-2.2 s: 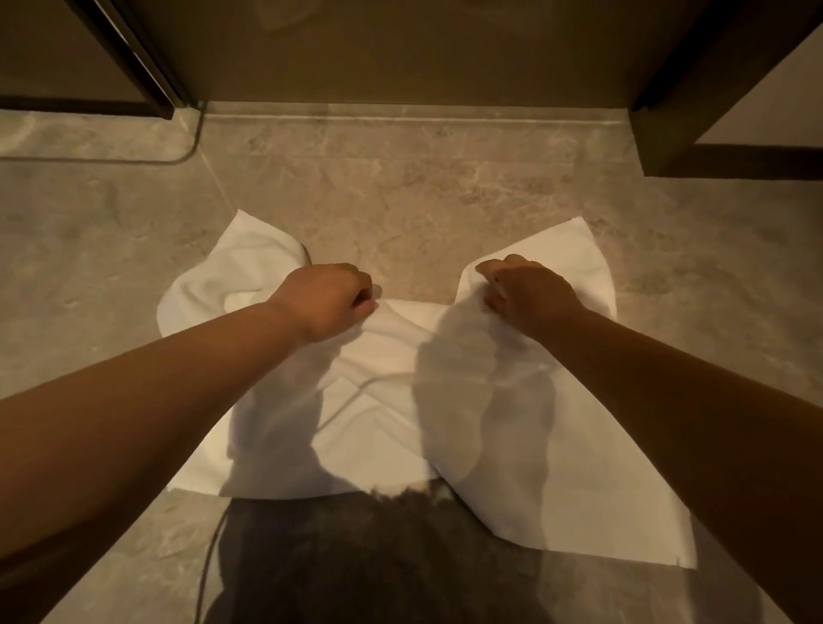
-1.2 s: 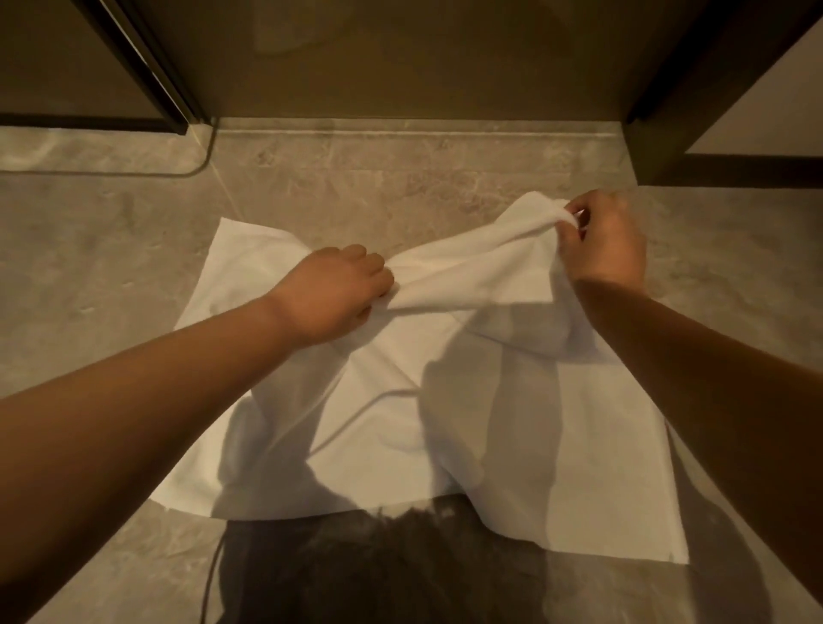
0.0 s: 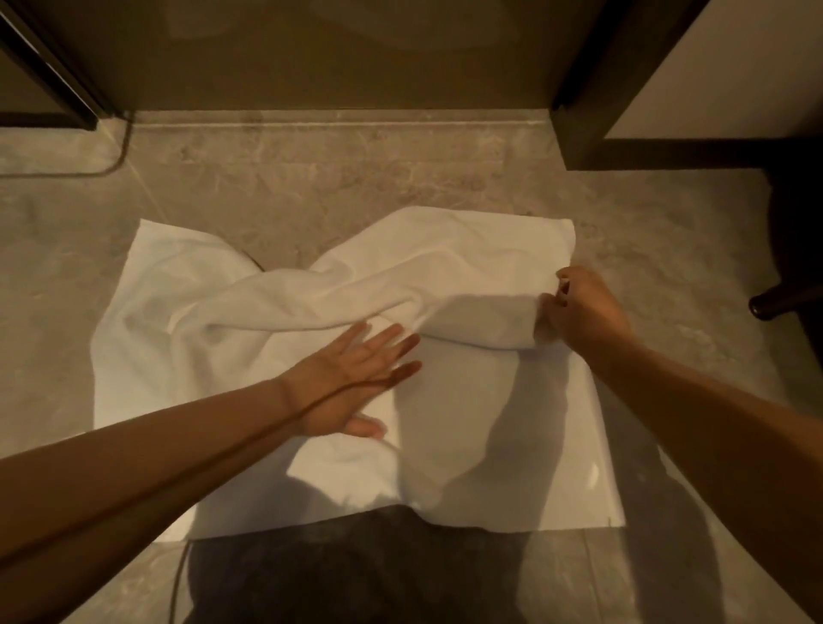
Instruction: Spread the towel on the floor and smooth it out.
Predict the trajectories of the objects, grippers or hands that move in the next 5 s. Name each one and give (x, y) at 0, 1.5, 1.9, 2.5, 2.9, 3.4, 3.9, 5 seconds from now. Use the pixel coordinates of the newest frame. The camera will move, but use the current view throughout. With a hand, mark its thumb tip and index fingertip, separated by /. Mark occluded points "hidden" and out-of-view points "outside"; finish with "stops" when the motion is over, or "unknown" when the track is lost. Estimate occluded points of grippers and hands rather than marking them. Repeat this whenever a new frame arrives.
white towel: (358, 358) (367, 357) (373, 356) (401, 344) (379, 347) (369, 353) (363, 355) (348, 342)
left hand: (387, 427)/(418, 353) (388, 403)/(392, 323) (396, 404)/(392, 319) (422, 351)/(425, 298) (265, 253)/(273, 218) (244, 286)/(246, 257) (224, 289)/(228, 277) (223, 302)/(168, 233)
right hand: (543, 296)/(557, 278) (475, 338)/(490, 286) (487, 348)/(501, 292) (501, 331)/(524, 276) (353, 275)/(351, 233) (338, 262)/(342, 260) (345, 270)/(353, 267) (312, 319)/(323, 267)

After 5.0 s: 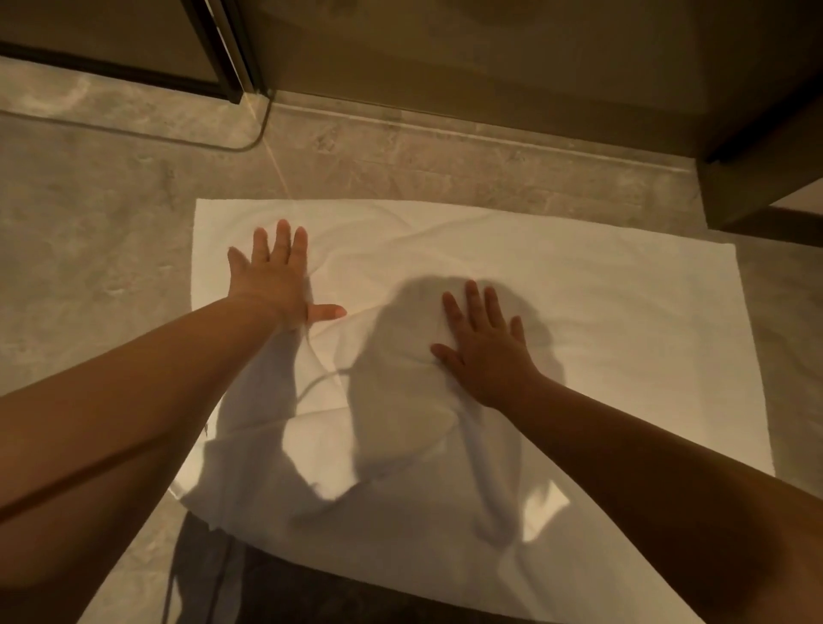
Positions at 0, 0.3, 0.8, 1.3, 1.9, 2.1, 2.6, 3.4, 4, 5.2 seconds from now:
white towel: (465, 373) (467, 373) (468, 369) (486, 394) (484, 395) (480, 395) (475, 392) (484, 382) (488, 372) (491, 369)
left hand: (344, 307)/(301, 225) (354, 297)/(332, 244) (341, 305)/(337, 248) (312, 446)/(308, 363) (327, 463)/(333, 362) (410, 527)/(440, 437) (419, 536)/(450, 442) (384, 424)/(356, 337) (394, 415)/(365, 329) (440, 382)/(431, 309)
right hand: (434, 342)/(450, 289) (429, 346)/(449, 289) (434, 339)/(457, 287) (411, 467)/(408, 393) (495, 479)/(504, 389) (480, 532)/(468, 438) (579, 593)/(545, 493) (549, 455)/(598, 375) (556, 444)/(601, 365) (538, 403)/(569, 322)

